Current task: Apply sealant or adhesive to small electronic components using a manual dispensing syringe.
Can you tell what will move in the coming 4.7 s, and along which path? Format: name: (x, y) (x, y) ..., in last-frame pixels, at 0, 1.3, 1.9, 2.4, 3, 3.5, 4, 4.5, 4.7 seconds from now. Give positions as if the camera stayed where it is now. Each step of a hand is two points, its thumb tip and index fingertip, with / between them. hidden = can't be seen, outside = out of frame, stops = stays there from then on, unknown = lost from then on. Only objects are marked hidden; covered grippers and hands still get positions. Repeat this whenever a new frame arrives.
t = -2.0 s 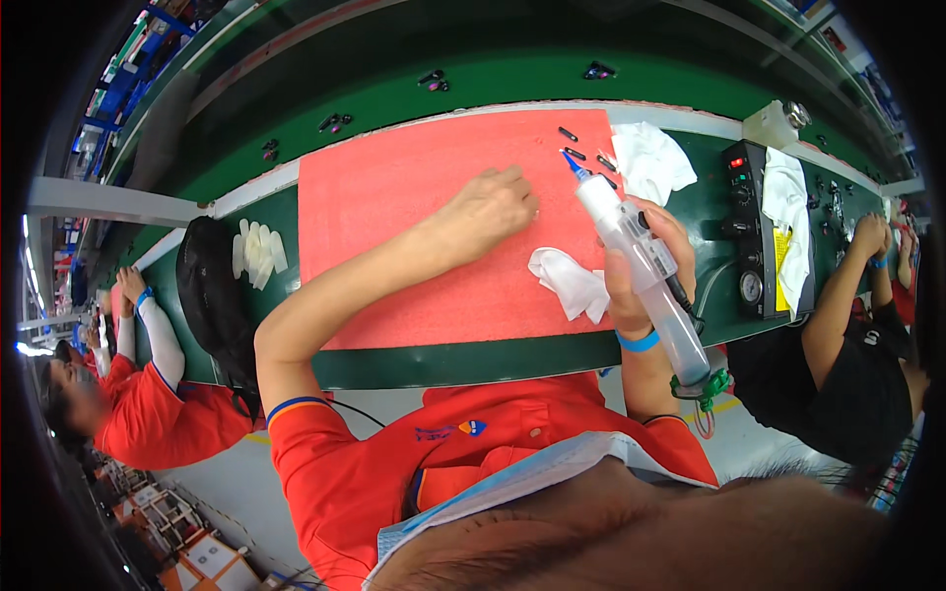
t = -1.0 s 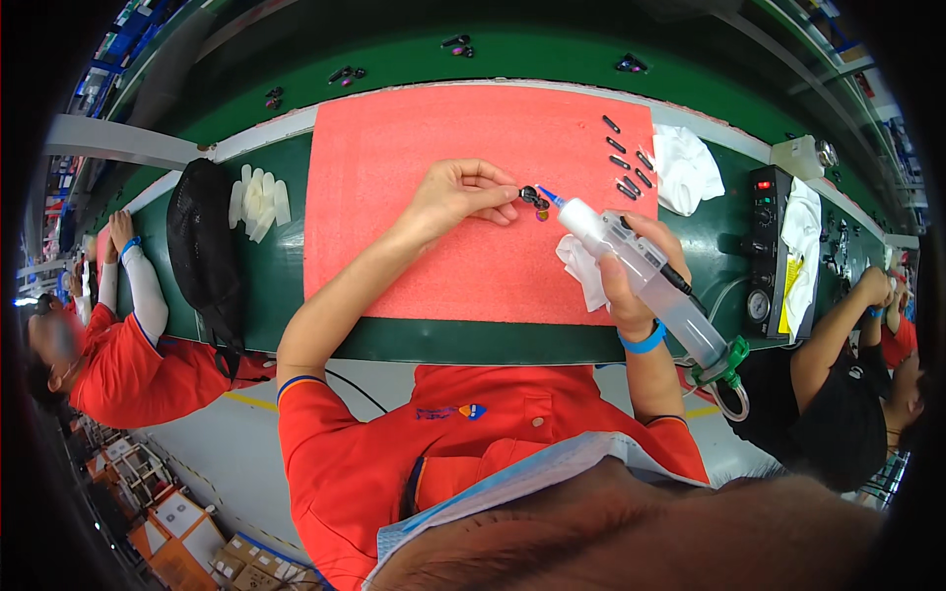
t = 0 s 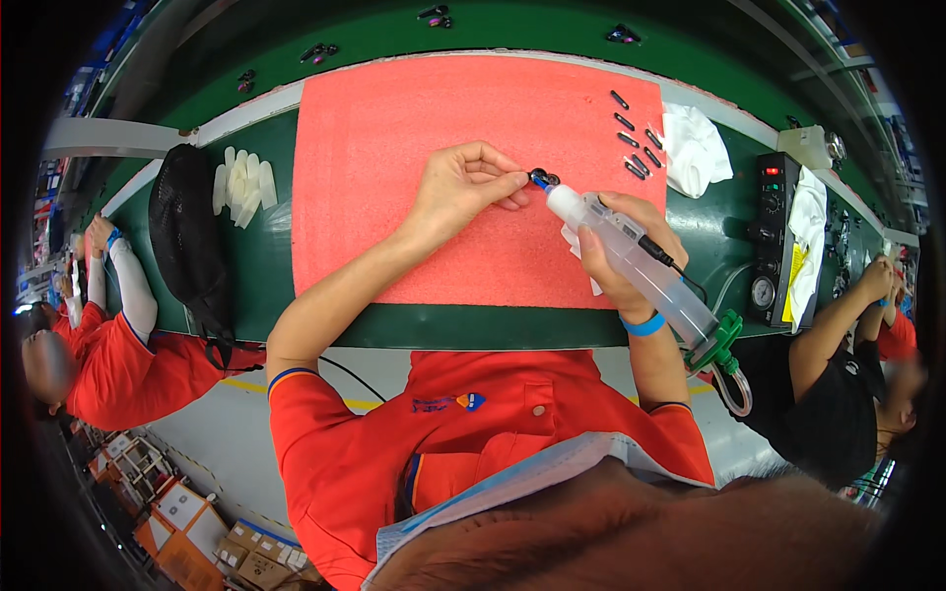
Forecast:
clear dispensing syringe with blue tip: (639, 267) (629, 280) (630, 281) (658, 283) (666, 272) (666, 274) (680, 278) (690, 286) (696, 292)
black earbud assembly: (541, 179) (539, 183) (543, 185) (537, 162) (536, 165) (510, 135) (539, 113) (576, 33) (534, 28)
black earbud assembly: (622, 34) (622, 34) (622, 34) (622, 34) (622, 34) (622, 34) (622, 34) (589, 37) (574, 39)
left hand: (520, 175)/(516, 173) (520, 175)/(524, 164) (521, 177)/(525, 167) (510, 163)/(503, 137) (512, 166)/(507, 138) (494, 144)/(497, 149) (527, 105)/(523, 99) (575, 20)/(574, 12) (558, 21)/(561, 15)
right hand: (582, 228)/(610, 193) (585, 242)/(611, 206) (582, 241)/(609, 208) (615, 261)/(663, 226) (623, 250)/(678, 215) (623, 245)/(676, 213) (636, 246)/(695, 221) (650, 247)/(706, 222) (647, 249)/(717, 229)

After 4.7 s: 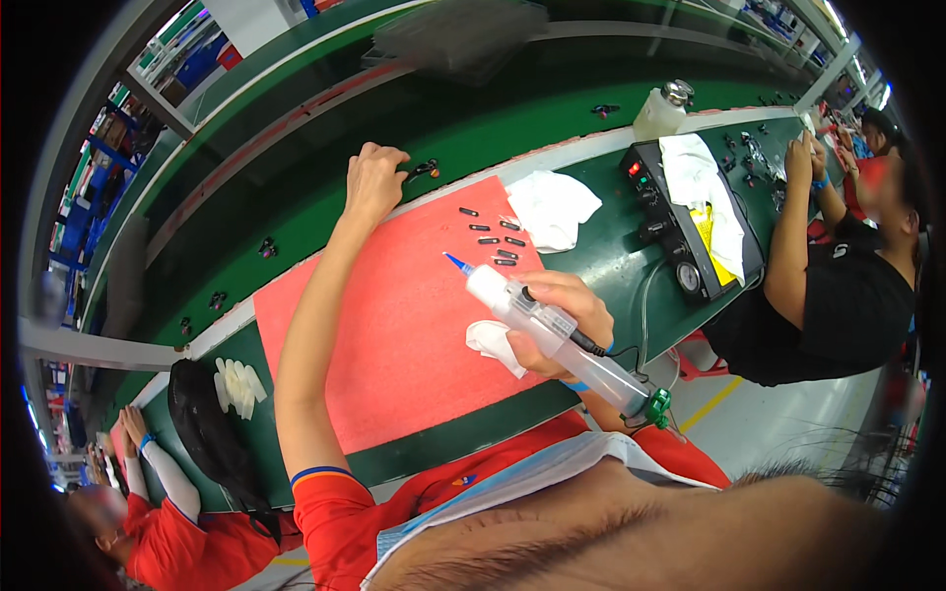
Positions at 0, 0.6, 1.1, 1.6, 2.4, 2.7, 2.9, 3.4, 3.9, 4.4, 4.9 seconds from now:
clear dispensing syringe with blue tip: (559, 340) (552, 339) (534, 332) (517, 335) (519, 335) (540, 338) (532, 347) (516, 351) (525, 349) (535, 347) (535, 342)
black earbud assembly: (382, 204) (387, 213) (413, 315) (413, 317) (416, 317) (417, 336) (405, 328) (408, 328) (410, 327) (394, 325) (395, 330)
left hand: (404, 171)/(403, 164) (372, 203)/(372, 195) (417, 313)/(417, 310) (421, 315)/(418, 310) (420, 317)/(419, 307) (421, 319)/(428, 308) (418, 315)/(422, 305) (420, 314)/(424, 306) (423, 314)/(425, 305) (410, 311)/(401, 295) (414, 316)/(397, 298)
right hand: (505, 331)/(538, 283) (502, 328)/(520, 286) (485, 328)/(492, 287) (471, 329)/(476, 297) (475, 332)/(479, 298) (500, 338)/(521, 290) (492, 342)/(500, 298) (473, 342)/(470, 310) unknown

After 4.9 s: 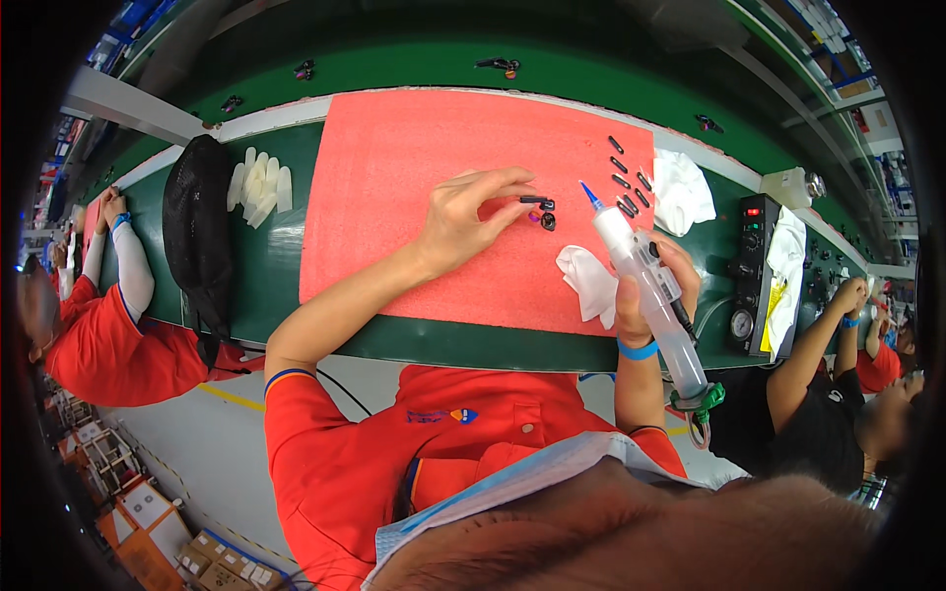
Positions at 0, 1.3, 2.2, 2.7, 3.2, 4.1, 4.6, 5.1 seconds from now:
clear dispensing syringe with blue tip: (652, 300) (651, 296) (652, 297) (699, 308) (721, 318) (693, 297) (648, 293) (635, 290)
black earbud assembly: (542, 208) (540, 205) (524, 188) (554, 114) (542, 94) (521, 63) stops
black earbud assembly: (708, 123) (708, 123) (708, 123) (708, 123) (708, 123) (633, 158) (569, 188) (580, 198)
left hand: (523, 203)/(523, 176) (519, 197)/(518, 179) (505, 188)/(509, 187) (536, 105)/(530, 104) (592, 58)/(595, 52) (553, 142)/(549, 144) (536, 200)/(536, 202) (542, 206)/(541, 207)
right hand: (616, 274)/(665, 246) (616, 271)/(660, 240) (616, 269)/(658, 239) (672, 274)/(717, 257) (695, 298)/(739, 278) (660, 267)/(697, 241) (607, 259)/(637, 233) (592, 260)/(623, 230)

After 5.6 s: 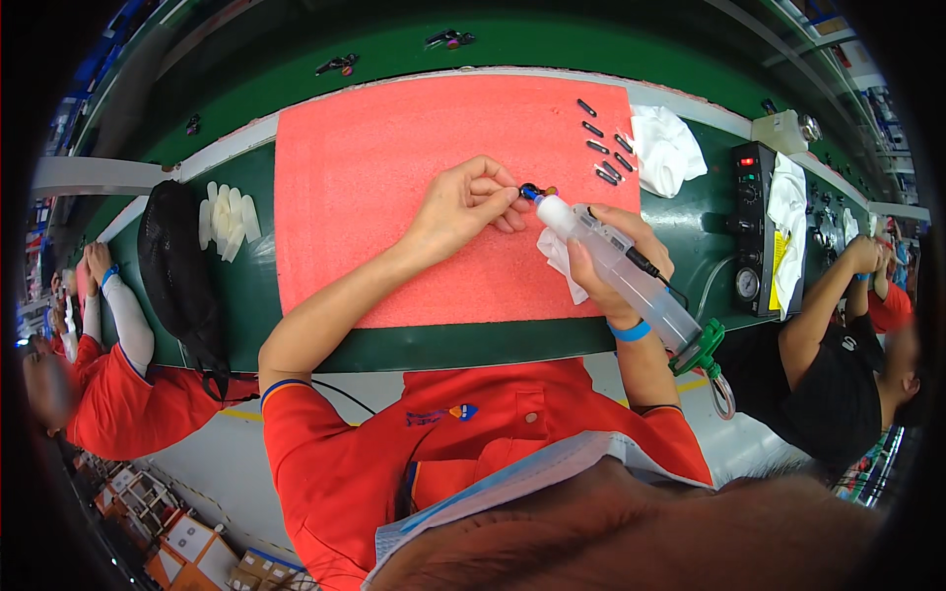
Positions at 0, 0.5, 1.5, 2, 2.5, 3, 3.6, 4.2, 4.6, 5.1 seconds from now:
clear dispensing syringe with blue tip: (621, 270) (622, 272) (645, 288) (635, 285) (617, 283) (620, 282) (646, 282) (648, 284) (667, 279) (714, 231)
black earbud assembly: (532, 192) (533, 192) (533, 194) (518, 195) (519, 200) (520, 198) (520, 188) (501, 168) (504, 163) (479, 29)
left hand: (512, 188)/(513, 189) (511, 189)/(513, 190) (512, 192)/(516, 187) (510, 189)/(522, 185) (512, 193)/(523, 190) (512, 192)/(522, 185) (505, 188)/(507, 170) (491, 163)/(504, 160) (491, 154)/(503, 153) (479, 24)/(476, 11)
right hand: (569, 241)/(601, 206) (570, 244)/(601, 208) (606, 268)/(650, 229) (592, 260)/(627, 225) (575, 253)/(598, 218) (578, 253)/(603, 218) (606, 265)/(660, 227) (612, 268)/(664, 225) (629, 247)/(678, 215) (713, 205)/(696, 184)

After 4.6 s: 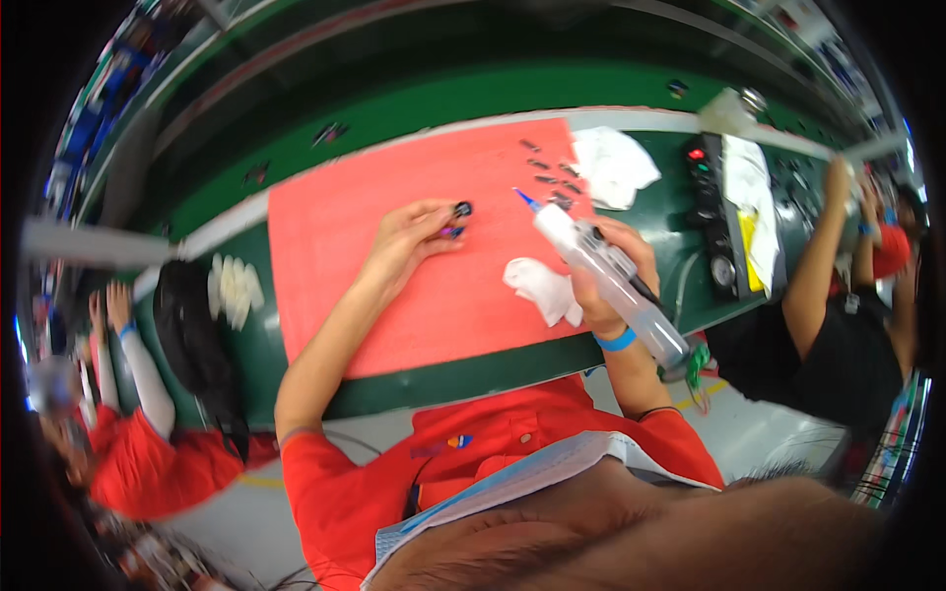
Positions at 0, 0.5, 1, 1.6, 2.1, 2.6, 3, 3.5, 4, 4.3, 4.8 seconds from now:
clear dispensing syringe with blue tip: (613, 285) (668, 229) (658, 220) stops
black earbud assembly: (460, 216) (424, 98) (433, 89) stops
bunch of black earbud assemblies: hidden hidden hidden (791, 179) (791, 179) (791, 179) (783, 156) (777, 151) (779, 165) stops
left hand: (447, 210)/(460, 207) (423, 93)/(419, 81) outside (744, 585)/(667, 566) (832, 200)/(782, 166) (492, 112)/(476, 110) (442, 137)/(437, 133) (432, 144)/(429, 145) unknown
right hand: (576, 266)/(613, 225) (664, 207)/(647, 192) (683, 223)/(648, 235) (787, 207)/(784, 209) (769, 192)/(792, 188) (770, 162)/(794, 154) (768, 163)/(783, 155) (763, 150)/(783, 149) (785, 155)/(796, 162) (782, 171)/(786, 178) (762, 163)/(789, 158)

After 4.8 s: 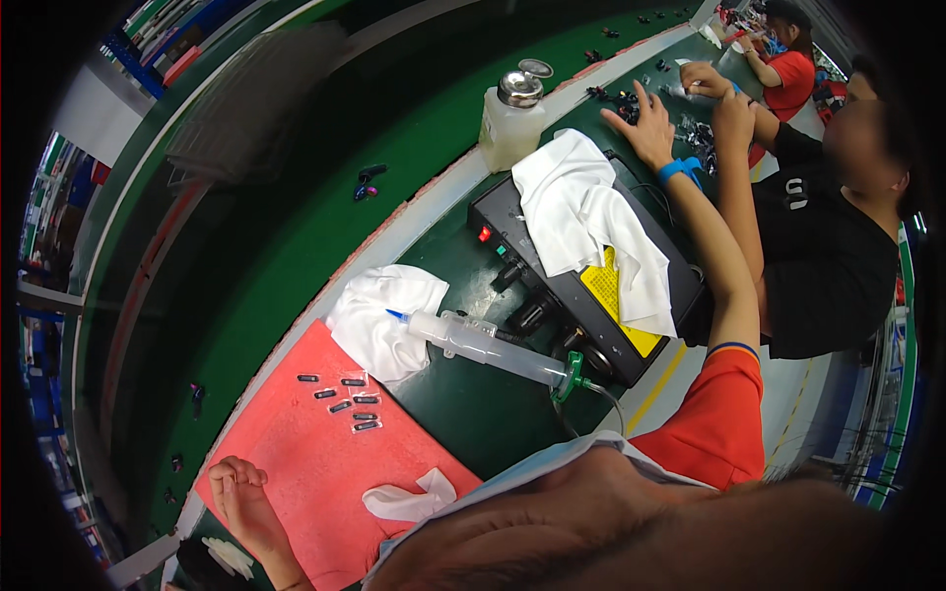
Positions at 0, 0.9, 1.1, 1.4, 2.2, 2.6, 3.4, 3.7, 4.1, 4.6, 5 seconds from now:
bunch of black earbud assemblies: (628, 106) (655, 56) (667, 48) (704, 177) (301, 445) (305, 439) (305, 439) (305, 439) (305, 439) (335, 431) (338, 422)
small white wiping cloth: (409, 498) (409, 498) (409, 498) (409, 498) (409, 498) (409, 498) (430, 456) (427, 446) (443, 445) (422, 460) (422, 460)
pink foam mat: (331, 468) (331, 468) (331, 468) (331, 468) (331, 468) (331, 468) (331, 468) (331, 468) (331, 482) (333, 503) (333, 503)
right hand: (607, 112)/(637, 81) (653, 53)/(666, 62) (671, 41)/(671, 43) (656, 47)/(643, 66) (285, 435)/(289, 413) (484, 465)/(482, 451) (485, 460)/(472, 441) (473, 451)/(460, 441) (484, 457)/(481, 453) (388, 427)/(375, 411) (345, 342)/(345, 332)

